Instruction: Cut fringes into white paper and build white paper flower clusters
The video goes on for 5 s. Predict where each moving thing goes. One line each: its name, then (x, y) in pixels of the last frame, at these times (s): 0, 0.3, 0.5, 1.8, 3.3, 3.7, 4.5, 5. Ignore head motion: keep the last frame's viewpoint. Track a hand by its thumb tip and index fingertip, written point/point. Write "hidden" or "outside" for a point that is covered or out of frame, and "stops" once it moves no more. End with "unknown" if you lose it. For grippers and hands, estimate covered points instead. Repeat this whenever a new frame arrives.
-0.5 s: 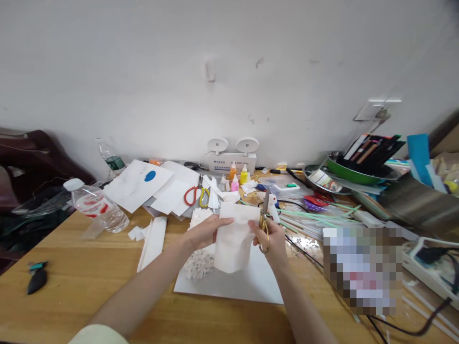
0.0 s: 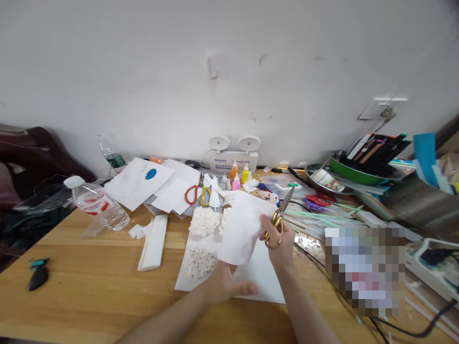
gold-handled scissors: (278, 218) (274, 213) (267, 216) (243, 227) stops
white tissue sheet: (242, 228) (234, 210) (230, 202) (227, 193) (232, 196) stops
right hand: (262, 215)/(265, 227) (264, 214)/(261, 217) (257, 217)/(252, 218) (233, 235)/(235, 235) (237, 228)/(239, 236) (237, 228)/(242, 239) (239, 230)/(244, 244) (239, 230)/(243, 243)

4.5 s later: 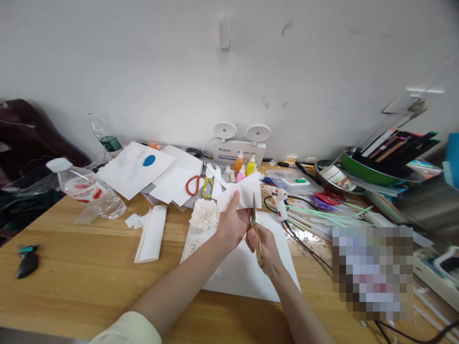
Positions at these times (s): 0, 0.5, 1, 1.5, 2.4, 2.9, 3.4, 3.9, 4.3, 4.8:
gold-handled scissors: (255, 226) (254, 225) (254, 225) (254, 225) (255, 226) (261, 224) (264, 224) (264, 223) (264, 225) (258, 228)
white tissue sheet: (242, 193) (242, 192) (241, 191) (241, 191) (243, 192) (248, 200) (250, 202) (251, 202) (252, 199) (240, 194)
left hand: (238, 191)/(250, 183) (237, 189)/(246, 180) (236, 189)/(244, 180) (236, 188)/(248, 181) (239, 189)/(255, 184) (248, 199)/(272, 214) (250, 199)/(270, 211) (251, 199)/(273, 210) (214, 185)/(259, 191) (223, 182)/(240, 179)
right hand: (247, 228)/(250, 243) (247, 228)/(249, 242) (247, 228)/(245, 239) (245, 228)/(245, 238) (252, 229)/(245, 242) (260, 225)/(253, 242) (260, 223)/(255, 243) (260, 223)/(255, 244) (265, 227)/(249, 237) (255, 231)/(251, 250)

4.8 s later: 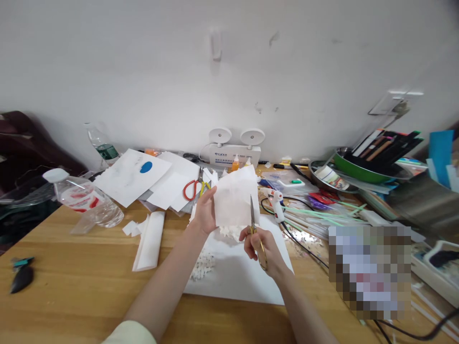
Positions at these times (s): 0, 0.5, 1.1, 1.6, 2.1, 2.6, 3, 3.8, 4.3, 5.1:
white tissue sheet: (235, 198) (234, 196) (234, 197) (235, 197) (241, 205) stops
left hand: (218, 186)/(235, 183) (228, 188)/(232, 185) (226, 187)/(231, 184) (227, 187)/(233, 185) (236, 194)/(240, 194) (234, 191)/(238, 193) (233, 191)/(238, 192) (237, 194)/(240, 197) (238, 195)/(243, 195) (231, 192)/(242, 193)
right hand: (251, 233)/(248, 253) (247, 231)/(242, 245) (244, 230)/(241, 242) (248, 230)/(243, 245) (254, 228)/(247, 245) (252, 226)/(248, 247) (249, 225)/(246, 241) (255, 226)/(253, 249) (255, 225)/(253, 247) (248, 226)/(251, 243)

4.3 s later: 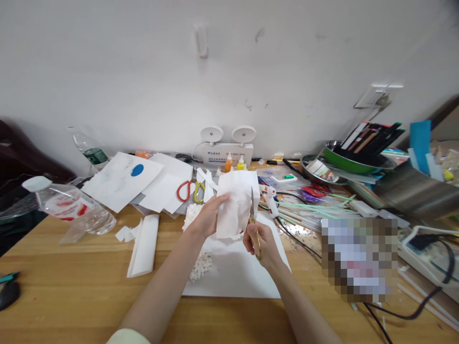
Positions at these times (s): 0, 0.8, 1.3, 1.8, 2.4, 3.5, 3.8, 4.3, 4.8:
white tissue sheet: (237, 204) (233, 203) (234, 207) (237, 211) (238, 211) (238, 214) stops
left hand: (230, 194)/(236, 193) (224, 191)/(234, 192) (231, 194)/(234, 194) (236, 197)/(237, 199) (238, 198)/(239, 198) (241, 202)/(242, 202) (240, 201)/(241, 200) (242, 204)/(245, 202) (243, 203)/(245, 201)
right hand: (248, 223)/(248, 244) (242, 225)/(245, 241) (246, 224)/(250, 243) (249, 223)/(252, 243) (248, 222)/(252, 240) (253, 221)/(253, 244) (250, 219)/(253, 241) (256, 219)/(255, 241) (256, 217)/(255, 243)

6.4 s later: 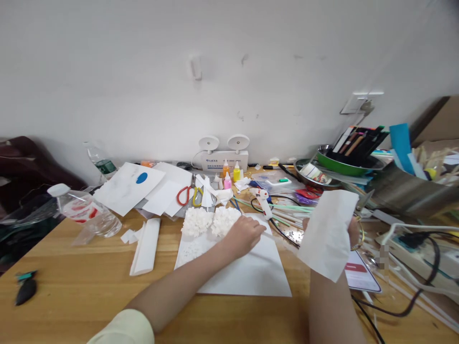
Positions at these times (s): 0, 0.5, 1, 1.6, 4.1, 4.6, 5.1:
gold-handled scissors: (361, 232) (355, 227) (321, 219) (285, 211) (237, 226) stops
white tissue sheet: (328, 234) (323, 232) (290, 233) (253, 233) (222, 195) stops
narrow white tissue strip: (265, 229) (210, 177) (205, 185) (205, 185) hidden hidden hidden
left hand: (259, 234)/(263, 233) (203, 184)/(205, 183) (221, 205)/(223, 207) (253, 284)/(263, 244) (217, 193)/(226, 188) (219, 193)/(228, 187) (220, 193)/(231, 189)

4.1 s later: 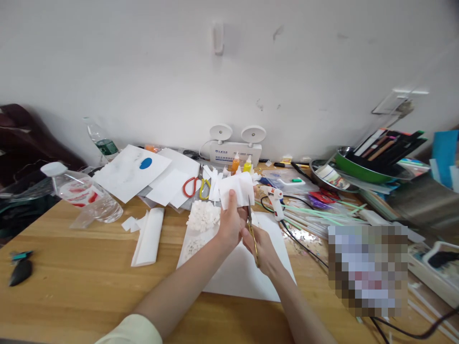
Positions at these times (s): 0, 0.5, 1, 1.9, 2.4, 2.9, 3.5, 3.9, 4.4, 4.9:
white tissue sheet: (237, 191) (239, 192) (240, 193) (239, 193) (243, 195) (246, 198) (246, 198) (246, 191) (238, 190) (239, 194)
left hand: (233, 189)/(241, 184) (236, 190)/(243, 182) (237, 190)/(247, 185) (234, 189)/(248, 181) (240, 191)/(253, 185) (247, 193)/(260, 192) (241, 193)/(252, 188) (223, 179)/(243, 178) (234, 183)/(239, 179) (239, 187)/(243, 183)

